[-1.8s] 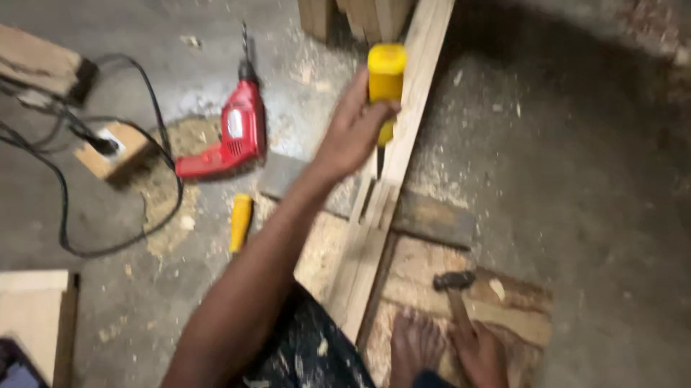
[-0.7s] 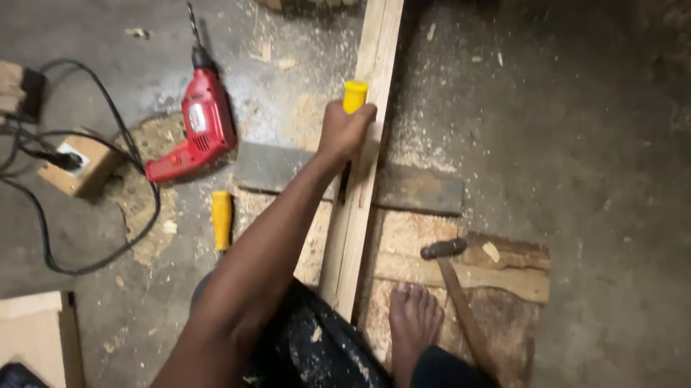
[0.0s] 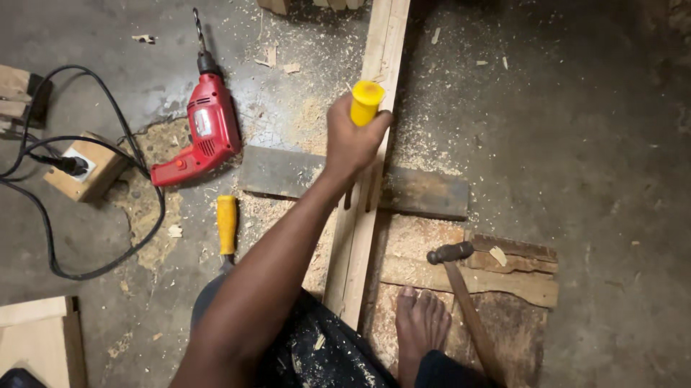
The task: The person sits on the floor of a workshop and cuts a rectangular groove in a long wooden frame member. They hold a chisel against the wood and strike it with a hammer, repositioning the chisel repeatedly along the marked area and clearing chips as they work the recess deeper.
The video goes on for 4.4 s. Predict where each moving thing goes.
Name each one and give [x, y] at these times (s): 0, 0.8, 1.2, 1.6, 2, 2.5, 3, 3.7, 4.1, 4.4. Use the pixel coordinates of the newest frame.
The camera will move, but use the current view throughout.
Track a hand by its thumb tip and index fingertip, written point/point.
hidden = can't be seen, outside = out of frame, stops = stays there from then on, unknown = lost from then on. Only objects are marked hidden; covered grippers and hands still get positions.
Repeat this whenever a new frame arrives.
yellow-handled chisel: [364, 110] [348, 108] [339, 95] [332, 94] [372, 126] [397, 109] [383, 113] [378, 165] [346, 139] [371, 160]
left hand: [385, 113]/[376, 117] [384, 111]/[367, 117] [371, 97]/[350, 109] [372, 101]/[359, 107] [398, 138]/[390, 138] [404, 124]/[405, 107] [403, 122]/[404, 123] [408, 157]/[390, 165] [384, 147]/[372, 153] [398, 162]/[386, 166]
right hand: [407, 308]/[413, 285] [404, 301]/[411, 292] [405, 301]/[412, 285] [439, 330]/[436, 320] [449, 297]/[446, 292] [408, 325]/[405, 320] [405, 306]/[410, 287] [405, 308]/[408, 286] [403, 306]/[407, 284] [407, 318]/[411, 287]

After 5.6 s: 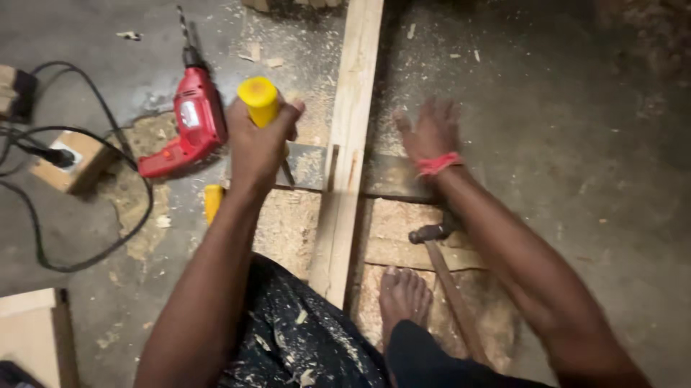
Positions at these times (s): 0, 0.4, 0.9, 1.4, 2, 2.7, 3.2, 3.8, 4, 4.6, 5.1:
yellow-handled chisel: [263, 110] [327, 138] [364, 151] [406, 158] [409, 153] [378, 143] [343, 144] [359, 147] [376, 157] [370, 152] [368, 151]
ball-peen hammer with wooden handle: [444, 274] [444, 274] [440, 264] [440, 264] [440, 263] [440, 263] [440, 262] [400, 198] [459, 145] [484, 107] [423, 161]
left hand: [298, 103]/[281, 103] [356, 144]/[348, 144] [384, 167]/[375, 165] [418, 181]/[410, 171] [416, 174]/[409, 159] [394, 165]/[386, 147] [369, 164]/[362, 158] [388, 176]/[381, 171] [392, 178]/[381, 170] [385, 175]/[378, 167] [390, 170]/[382, 140]
right hand: [378, 130]/[390, 96] [415, 160]/[430, 146] [435, 273]/[449, 258] [436, 277]/[446, 261] [436, 278]/[446, 260] [436, 277]/[447, 260] [438, 280]/[448, 266] [423, 207]/[432, 188] [472, 200]/[476, 192] [496, 187]/[498, 166] [461, 187]/[448, 163]

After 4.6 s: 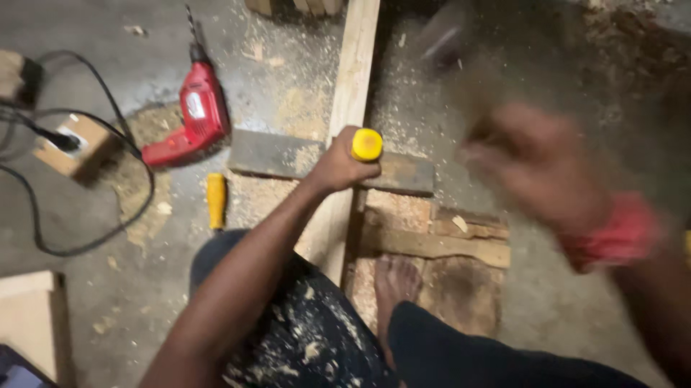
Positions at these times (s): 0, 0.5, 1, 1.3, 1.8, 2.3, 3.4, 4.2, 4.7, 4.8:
yellow-handled chisel: [366, 145] [363, 146] [364, 150] [364, 152] [363, 153] [362, 155] [358, 136] [335, 214] [313, 139] [313, 139]
ball-peen hammer with wooden handle: [471, 92] [417, 134] [415, 151] [656, 79] [660, 114] [627, 121] [396, 239] [394, 246] [399, 238] [399, 238]
left hand: [379, 166]/[373, 160] [383, 163]/[376, 136] [382, 172]/[374, 142] [378, 170]/[373, 155] [377, 171]/[373, 157] [373, 175]/[367, 166] [379, 160]/[364, 161] [387, 172]/[380, 168] [330, 142]/[325, 145] [332, 139]/[328, 143]
right hand: [479, 172]/[480, 154] [449, 172]/[438, 151] [430, 193]/[430, 182] [553, 128]/[544, 122] [563, 124]/[552, 121] [520, 133]/[504, 158] [399, 267]/[407, 273] [401, 275]/[403, 279] [406, 269]/[411, 270] [406, 270]/[412, 271]

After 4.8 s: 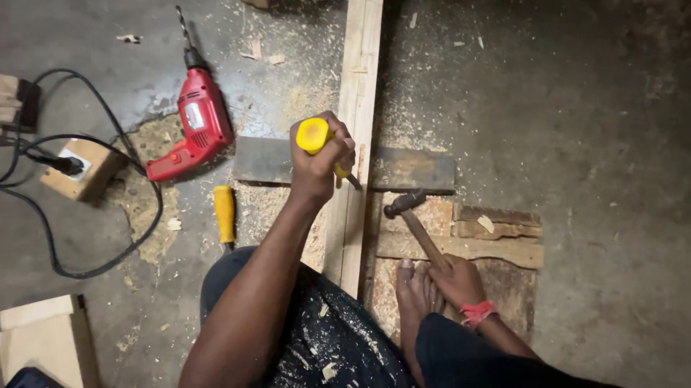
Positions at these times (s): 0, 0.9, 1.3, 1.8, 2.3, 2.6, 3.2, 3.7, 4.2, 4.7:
yellow-handled chisel: [321, 145] [326, 145] [348, 154] [355, 159] [357, 160] [360, 165] [379, 161] [367, 164] [366, 190] [339, 143]
ball-peen hammer with wooden handle: [421, 235] [432, 228] [557, 107] [595, 149] [651, 111] [404, 151] [495, 50] [427, 169] [439, 286] [430, 295]
left hand: [342, 144]/[337, 148] [354, 151]/[350, 154] [373, 166]/[365, 167] [381, 170]/[372, 170] [381, 171]/[371, 170] [377, 170]/[376, 154] [394, 172]/[381, 172] [390, 179]/[383, 173] [400, 176]/[386, 170] [383, 157]/[363, 150]
right hand: [431, 270]/[437, 269] [436, 264]/[438, 263] [508, 164]/[504, 170] [507, 126]/[495, 110] [527, 102]/[508, 85] [441, 173]/[441, 163] [500, 138]/[504, 124] [449, 198]/[455, 188] [437, 312]/[436, 315] [426, 324]/[427, 323]

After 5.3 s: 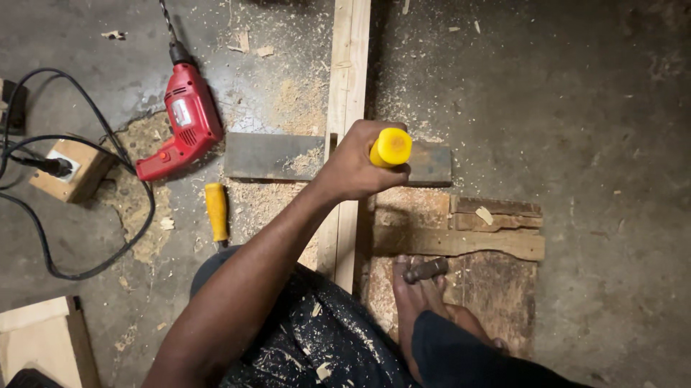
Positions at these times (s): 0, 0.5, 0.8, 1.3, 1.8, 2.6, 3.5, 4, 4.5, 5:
yellow-handled chisel: [389, 149] [386, 153] [379, 148] [365, 157] [372, 160] [365, 175] [349, 74] [339, 69] [378, 89] [376, 69]
ball-peen hammer with wooden handle: [433, 293] [456, 275] [561, 159] [411, 178] [417, 159] [438, 278] [440, 295] [479, 252] [489, 166] [490, 139]
left hand: [404, 174]/[392, 162] [397, 179]/[387, 167] [396, 173]/[387, 165] [391, 181]/[387, 170] [381, 182]/[378, 169] [384, 149]/[370, 149] [375, 86]/[368, 83] [369, 76]/[362, 73] [397, 107]/[389, 101] [399, 88]/[388, 86]
right hand: [429, 312]/[432, 307] [446, 283]/[454, 274] [475, 188]/[484, 182] [428, 186]/[425, 166] [441, 180]/[437, 145] [435, 286]/[442, 274] [418, 300]/[424, 295] [475, 287]/[478, 279] [469, 207]/[482, 215] [469, 195]/[481, 206]

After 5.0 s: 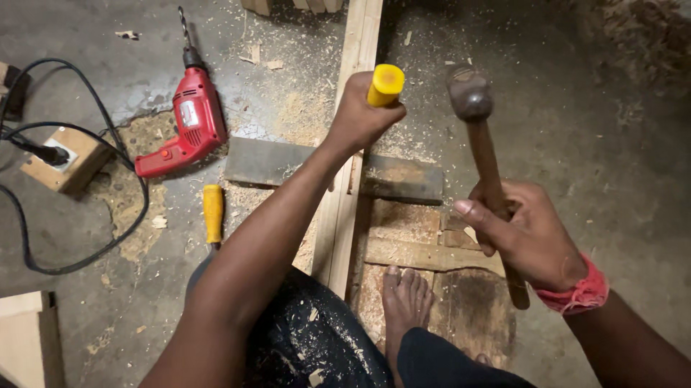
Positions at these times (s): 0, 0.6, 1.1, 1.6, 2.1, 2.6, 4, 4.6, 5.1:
yellow-handled chisel: [382, 92] [388, 114] [384, 115] [380, 122] [379, 127] [379, 129] [366, 290] [355, 275] [360, 182]
ball-peen hammer with wooden handle: [485, 162] [526, 139] [573, 113] [659, 83] [638, 150] [667, 125] [406, 252] [403, 248] [410, 245]
long wooden frame member with mortises: [366, 63] [366, 63] [366, 63] [366, 63] [366, 63] [366, 63] [397, 120] [438, 118] [405, 93]
left hand: [402, 110]/[392, 108] [402, 133]/[393, 127] [399, 138]/[392, 131] [395, 142]/[388, 132] [395, 147]/[387, 136] [394, 148]/[385, 137] [383, 299]/[374, 283] [375, 278]/[369, 260] [379, 192]/[373, 186]
right hand: [464, 211]/[474, 222] [446, 185]/[456, 188] [498, 153]/[494, 159] [547, 158]/[535, 158] [564, 163]/[543, 164] [558, 132]/[539, 161] [412, 291]/[418, 299] [421, 282]/[425, 282] [422, 278]/[423, 285]

